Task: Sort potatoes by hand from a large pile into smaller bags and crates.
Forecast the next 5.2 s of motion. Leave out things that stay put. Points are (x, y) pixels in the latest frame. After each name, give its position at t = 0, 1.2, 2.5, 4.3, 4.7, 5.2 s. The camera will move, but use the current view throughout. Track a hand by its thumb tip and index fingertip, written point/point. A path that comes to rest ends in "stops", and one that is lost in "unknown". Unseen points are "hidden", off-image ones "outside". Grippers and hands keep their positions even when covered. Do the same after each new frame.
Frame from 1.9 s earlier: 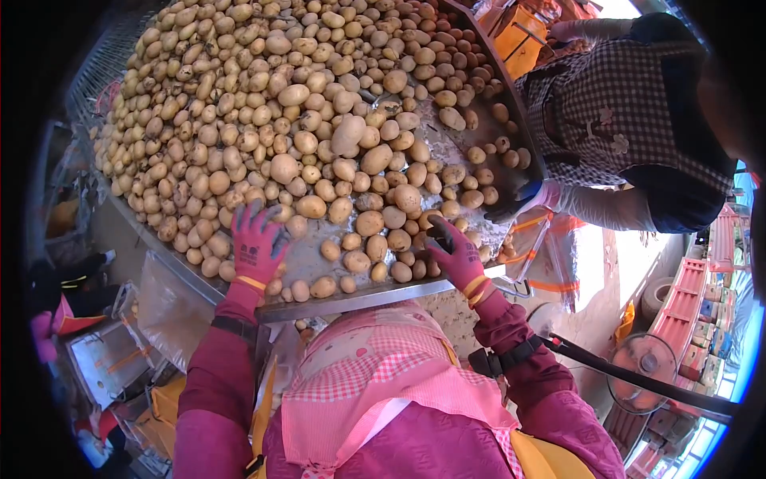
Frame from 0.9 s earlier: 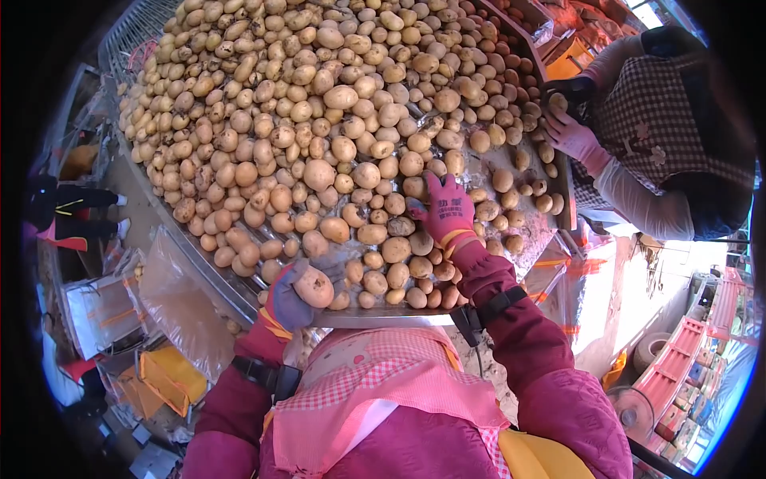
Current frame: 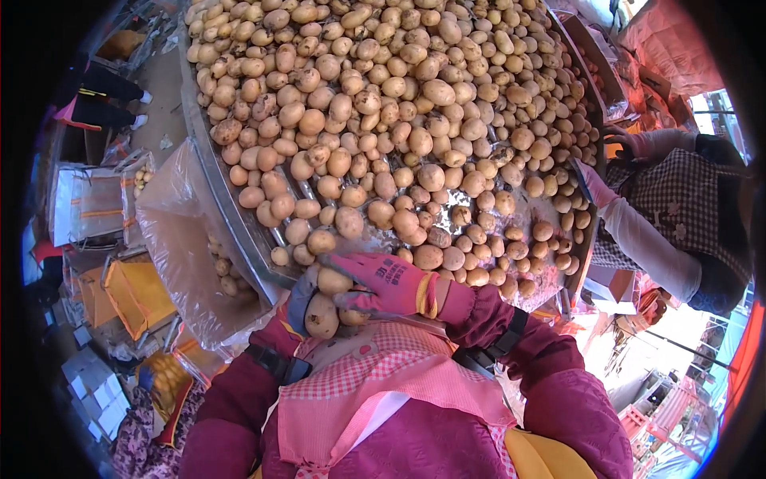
large oblong potato: (321, 316) (286, 326) hidden hidden hidden hidden
large round potato: (335, 279) (306, 293) hidden hidden hidden hidden
large blemished potato: (354, 311) (320, 337) hidden hidden hidden hidden
left hand: (318, 264)/(342, 256) (293, 281)/(325, 274) (195, 348)/(207, 340) (310, 238)/(311, 208) (313, 248)/(315, 219) (315, 245)/(320, 217)
right hand: (341, 294)/(328, 252) (366, 229)/(353, 191) (406, 277)/(414, 250) (421, 150)/(427, 118) (431, 205)/(443, 187) (401, 189)/(404, 176)

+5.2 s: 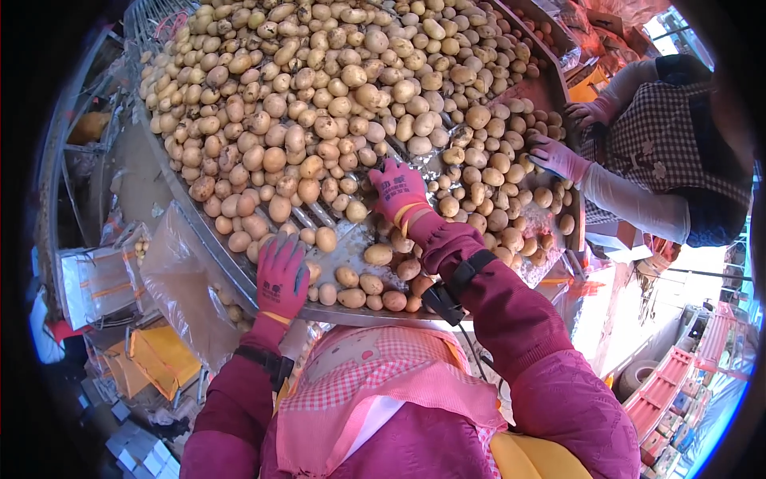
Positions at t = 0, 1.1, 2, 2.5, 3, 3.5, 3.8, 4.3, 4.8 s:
handful of small potatoes: hidden hidden hidden (330, 233) (327, 255) (356, 255) (343, 262) (345, 266) (304, 295)
smooth round potato: hidden hidden hidden hidden hidden hidden hidden (427, 151) (347, 225)
left hand: (307, 271)/(305, 244) (306, 274)/(301, 251) (307, 272)/(302, 249) (323, 215)/(341, 207) (327, 231)/(343, 229) (371, 261)/(377, 233) (334, 243)/(363, 239) (332, 242)/(363, 239) (279, 266)/(318, 254)
right hand: (376, 198)/(376, 184) (376, 176)/(384, 140) (389, 148)/(394, 136) (341, 235)/(332, 197) (373, 104)/(383, 83) (389, 214)/(388, 193) (408, 84)/(420, 57) (464, 122)/(422, 125) (395, 152)/(322, 185)

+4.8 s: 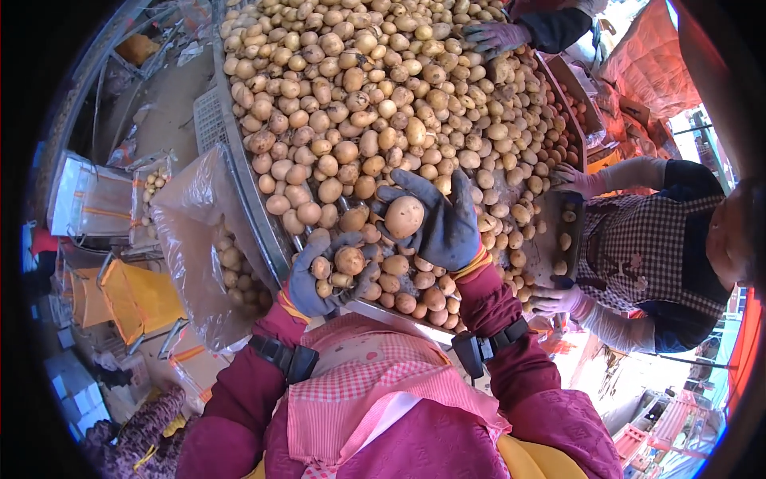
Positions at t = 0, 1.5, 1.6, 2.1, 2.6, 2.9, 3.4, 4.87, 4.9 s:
handful of small potatoes: (337, 269) (128, 331) (135, 333) (126, 238) hidden hidden hidden hidden hidden
smooth round potato: (405, 217) (100, 318) (95, 316) hidden hidden hidden hidden hidden hidden
left hand: (324, 236)/(363, 236) (115, 331)/(117, 312) (122, 330)/(124, 313) (116, 241)/(127, 230) (295, 240)/(299, 202) (319, 258)/(321, 219) (308, 263)/(309, 222) (340, 272)/(343, 245) (340, 272)/(343, 245)
right hand: (463, 171)/(393, 177) (268, 311)/(266, 262) (281, 310)/(280, 264) (370, 314)/(373, 282) (420, 357)/(427, 335) (392, 304)/(400, 277) (442, 280)/(465, 254) (491, 276)/(496, 271) (497, 273)/(498, 269)

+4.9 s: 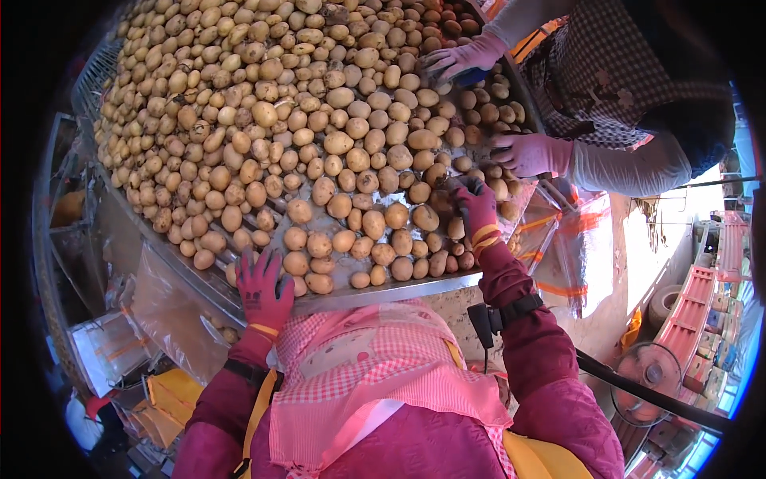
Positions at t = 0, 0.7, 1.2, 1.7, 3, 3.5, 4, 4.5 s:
small dark clump of debris: (448, 190) (422, 192) hidden hidden hidden hidden hidden hidden
left hand: (290, 281)/(278, 256) (322, 278)/(310, 240) (369, 199)/(354, 157) (307, 284)/(284, 244) (239, 260)/(211, 241) (247, 261)/(220, 245) (166, 228)/(141, 236) (145, 200)/(135, 209)
right hand: (451, 188)/(452, 182) (429, 204)/(426, 194) (488, 323)/(492, 317) (362, 261)/(344, 229) (388, 257)/(379, 222) (419, 243)/(416, 212) (432, 263)/(432, 245) (431, 266)/(431, 248)

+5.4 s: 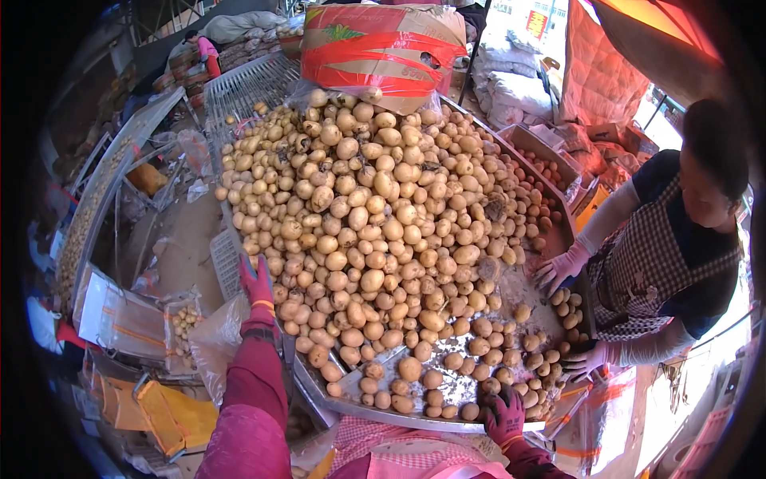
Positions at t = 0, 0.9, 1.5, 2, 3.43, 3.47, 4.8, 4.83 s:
tangle of brown twine: (488, 268) (488, 268) (488, 268) (488, 268) hidden hidden (489, 250) (489, 250)
left hand: (262, 257)/(242, 251) (267, 261)/(248, 248) (270, 261)/(250, 248) (268, 268)/(251, 254) (433, 334)/(433, 301) (439, 343)/(440, 310) unknown
right hand: (486, 412)/(492, 397) (486, 413)/(491, 398) (486, 412)/(492, 396) (483, 412)/(489, 396) (473, 382)/(476, 360) (478, 375)/(482, 356) (496, 250)/(485, 229) (499, 254)/(486, 231)

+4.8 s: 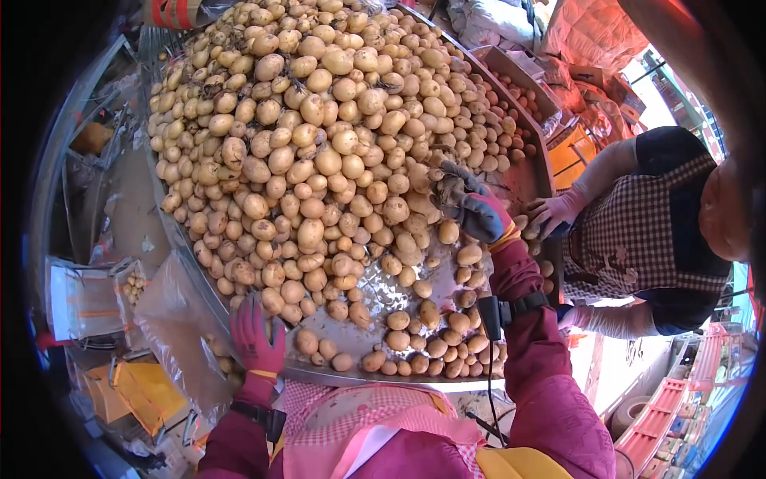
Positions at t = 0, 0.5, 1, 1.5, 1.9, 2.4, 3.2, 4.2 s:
tangle of brown twine: (449, 192) (423, 252) (378, 293) (347, 341) (187, 336) hidden hidden hidden
right hand: (461, 196)/(446, 164) (453, 270)/(417, 226) (404, 316)/(367, 278) (362, 359)/(324, 324) (334, 349)/(312, 296) (424, 347)/(423, 314) (424, 293)/(439, 271) (470, 301)/(467, 285)

